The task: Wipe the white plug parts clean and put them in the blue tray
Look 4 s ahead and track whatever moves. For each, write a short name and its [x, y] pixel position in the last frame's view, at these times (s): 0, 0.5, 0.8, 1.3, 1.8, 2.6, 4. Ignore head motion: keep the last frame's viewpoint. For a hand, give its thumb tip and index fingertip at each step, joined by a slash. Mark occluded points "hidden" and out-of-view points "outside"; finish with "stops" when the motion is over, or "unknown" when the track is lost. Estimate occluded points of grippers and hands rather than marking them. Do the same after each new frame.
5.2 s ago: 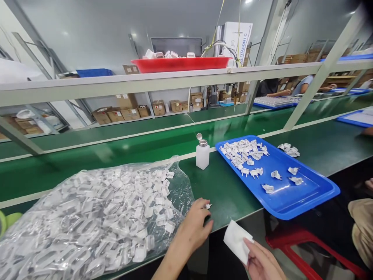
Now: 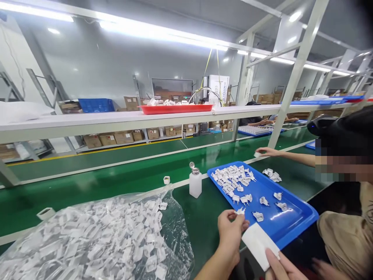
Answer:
white wiping cloth: hidden hidden hidden [234, 240] [224, 221] [225, 218] [224, 217]
white dispenser bottle with metal cap: [195, 184] [195, 183] [195, 181] [196, 187] [201, 193] [202, 194] [206, 193]
white plug part: [240, 213] [257, 200] stops
left hand: [244, 213]/[238, 212] [205, 191]/[193, 185] [197, 178]/[191, 175] [200, 184]/[198, 180] [198, 202]/[203, 189] [194, 198]/[209, 189] [200, 199]/[210, 193]

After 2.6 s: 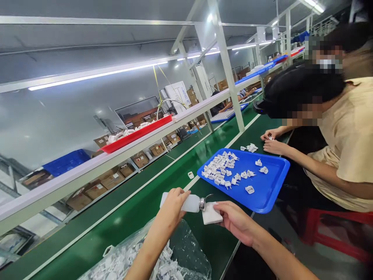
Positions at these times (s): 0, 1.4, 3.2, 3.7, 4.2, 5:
white wiping cloth: [212, 213] [213, 212] [216, 229] [211, 226] [217, 237] [214, 260]
white dispenser bottle with metal cap: [185, 203] [189, 200] [187, 193] stops
white plug part: hidden hidden hidden [190, 233] [211, 259] [210, 261]
left hand: [182, 211]/[192, 194] [186, 208]/[194, 197] [174, 228]/[170, 225] [189, 240]/[189, 233] [213, 272]/[203, 248] [208, 275]/[214, 256]
right hand: [212, 204]/[210, 205] [211, 197]/[207, 200] [209, 224]/[210, 215] [206, 228]/[210, 215] [214, 233]/[213, 237] [223, 263]/[204, 253]

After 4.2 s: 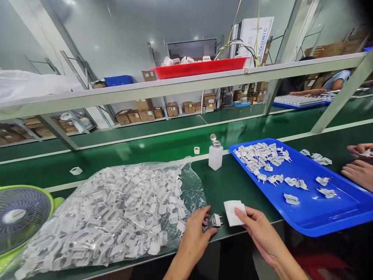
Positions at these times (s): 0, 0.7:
white wiping cloth: [234, 212] [220, 223]
left hand: [213, 229]/[212, 208] [207, 226]/[219, 220]
right hand: [235, 208]/[227, 208] [226, 230]/[215, 214]

